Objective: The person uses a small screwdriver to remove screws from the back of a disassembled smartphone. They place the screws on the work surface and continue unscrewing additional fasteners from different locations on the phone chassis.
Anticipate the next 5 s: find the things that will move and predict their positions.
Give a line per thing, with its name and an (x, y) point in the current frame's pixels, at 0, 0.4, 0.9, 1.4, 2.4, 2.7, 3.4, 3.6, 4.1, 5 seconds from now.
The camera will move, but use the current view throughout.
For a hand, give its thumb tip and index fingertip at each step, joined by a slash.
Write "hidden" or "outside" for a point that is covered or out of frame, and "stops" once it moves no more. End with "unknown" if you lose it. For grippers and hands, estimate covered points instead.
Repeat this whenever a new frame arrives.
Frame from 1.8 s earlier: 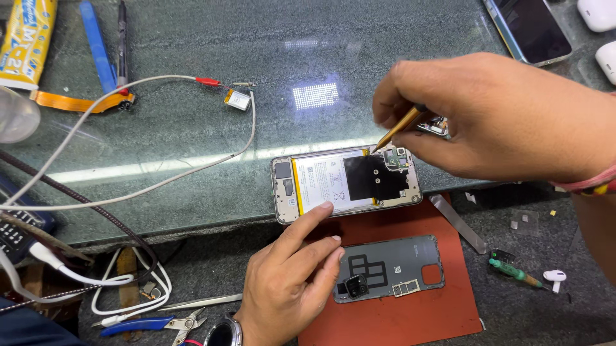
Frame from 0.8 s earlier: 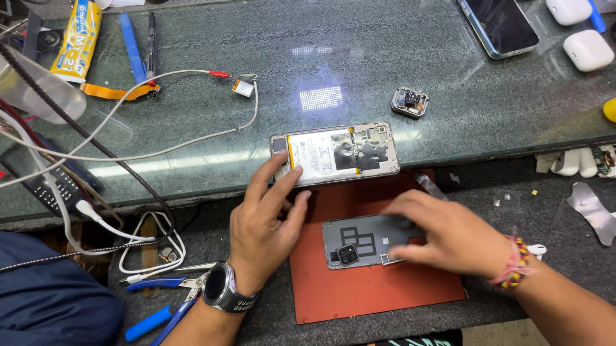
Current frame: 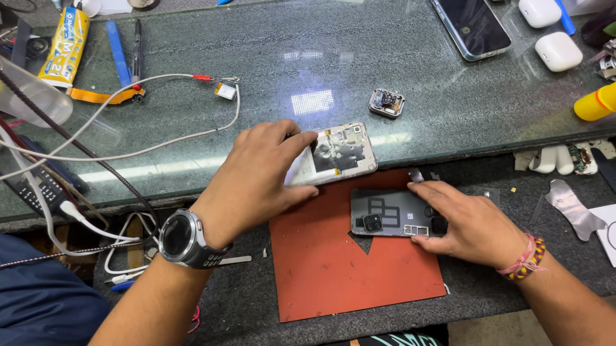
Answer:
opened smartphone chassis: (318, 157) (334, 266) (335, 261) stops
small gold screwdriver with black cap: hidden hidden (419, 200) (376, 187) (351, 242) (350, 243) (347, 253) (347, 254) (342, 256) (321, 259)
left hand: (309, 194)/(312, 133) (321, 302)/(334, 241) (341, 306)/(343, 246) (274, 270)/(278, 245) (289, 265)/(290, 247) (300, 263)/(303, 249) (301, 265)/(303, 259) (301, 265)/(303, 259) (303, 269)/(299, 263) (282, 273)/(283, 243)
right hand: (413, 240)/(411, 183) (420, 230)/(421, 178) (412, 211)/(405, 198) (376, 194)/(377, 185) (360, 246)/(353, 238) (357, 247)/(351, 238) (350, 260)/(347, 248) (348, 262)/(346, 249) (347, 264)/(345, 251) (319, 270)/(318, 256)

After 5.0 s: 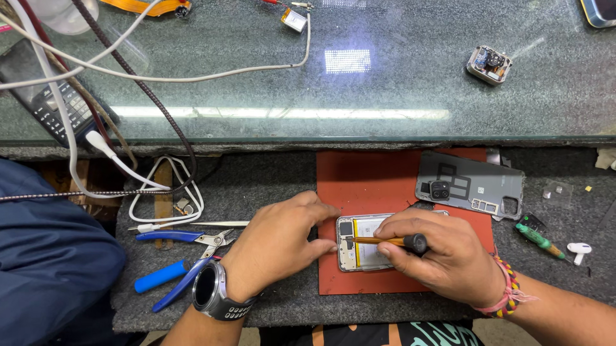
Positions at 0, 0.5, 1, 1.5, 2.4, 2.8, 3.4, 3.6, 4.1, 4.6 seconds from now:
small gold screwdriver with black cap: (387, 241) (385, 242) (380, 244) hidden hidden hidden hidden hidden hidden (386, 206)
right hand: (384, 253)/(384, 237) (379, 253)/(379, 237) (373, 255)/(373, 239) (352, 261)/(359, 245) (351, 254)/(339, 241) (345, 257)/(350, 236) (351, 255)/(344, 237) (354, 255)/(343, 237) (351, 250)/(354, 237) (386, 216)/(385, 198)

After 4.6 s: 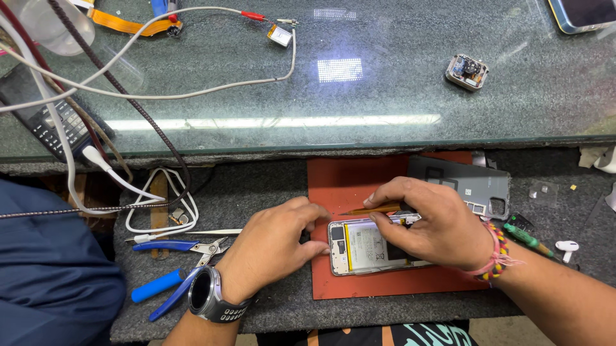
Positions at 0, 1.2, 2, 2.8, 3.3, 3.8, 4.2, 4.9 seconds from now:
small gold screwdriver with black cap: (375, 210) (377, 179) (373, 211) (374, 212) (375, 213) (373, 213) (371, 222) (363, 223)
left hand: (325, 249)/(325, 218) (321, 226)/(310, 222) (321, 215)/(322, 197) (320, 216)/(323, 205) (322, 218)/(321, 208) (327, 228)/(322, 198) (324, 243)/(324, 195) (325, 242)/(324, 201)
right hand: (376, 220)/(374, 202) (373, 187)/(379, 180) (377, 221)/(384, 211) (378, 221)/(386, 212) (378, 223)/(386, 214) (375, 223)/(383, 210) (373, 232)/(377, 216) (361, 234)/(367, 222)

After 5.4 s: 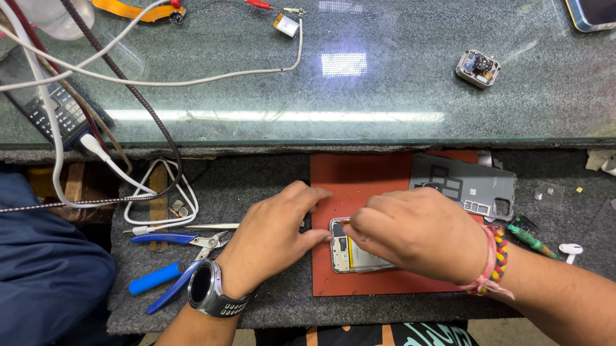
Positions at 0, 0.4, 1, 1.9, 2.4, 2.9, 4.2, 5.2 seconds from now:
small gold screwdriver with black cap: (352, 223) hidden hidden hidden hidden hidden hidden (534, 211)
left hand: (327, 238)/(326, 194) (323, 233)/(319, 197) (324, 228)/(322, 196) (325, 235)/(318, 210) (326, 236)/(321, 206) (327, 237)/(321, 205) (330, 239)/(320, 211) (331, 241)/(323, 210)
right hand: (351, 242)/(364, 229) (350, 240)/(345, 224) (341, 243)/(327, 231) (342, 239)/(334, 226) (339, 240)/(326, 223) (335, 245)/(323, 223) (371, 250)/(365, 232) (528, 210)/(552, 201)

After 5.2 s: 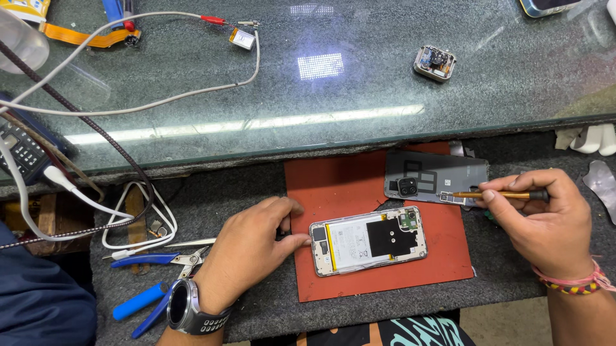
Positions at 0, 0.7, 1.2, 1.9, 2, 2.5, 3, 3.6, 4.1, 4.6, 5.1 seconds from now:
small gold screwdriver with black cap: (499, 195) (402, 227) (385, 236) (385, 238) stops
left hand: (306, 243)/(298, 213) (330, 253)/(330, 226) (330, 251)/(333, 236) (330, 249)/(328, 242) (330, 249)/(327, 243) (329, 251)/(327, 245) (331, 253)/(327, 245) (324, 246)/(321, 238) (327, 250)/(326, 244) stops
right hand: (493, 194)/(514, 183) (403, 234)/(419, 219) (382, 247)/(400, 228) (384, 246)/(398, 229) (385, 245)/(400, 231) (383, 248)/(399, 233) (381, 249)/(397, 235) (385, 246)/(400, 232) (387, 247)/(402, 234) stops

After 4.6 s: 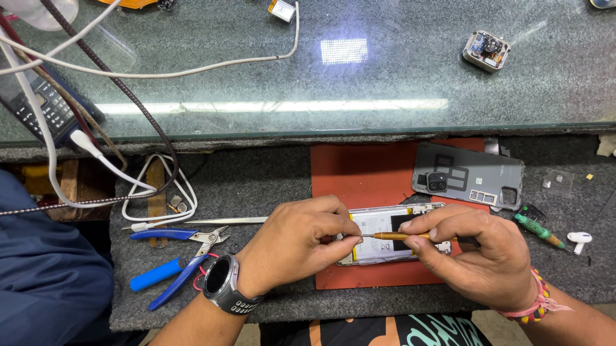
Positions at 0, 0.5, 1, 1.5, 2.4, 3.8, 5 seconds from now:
small gold screwdriver with black cap: (417, 236) (416, 237) (416, 239) (416, 238) (413, 238) (365, 214) hidden
left hand: (355, 244)/(354, 238) (357, 243)/(354, 238) (355, 245)/(353, 239) (355, 244)/(351, 237) (353, 244)/(349, 238) (323, 224)/(318, 216) (323, 223)/(317, 216)
right hand: (417, 242)/(437, 234) (416, 244)/(437, 234) (414, 247)/(437, 237) (415, 246)/(438, 237) (409, 248)/(435, 238) (367, 226)/(380, 218) (345, 237)/(338, 216)

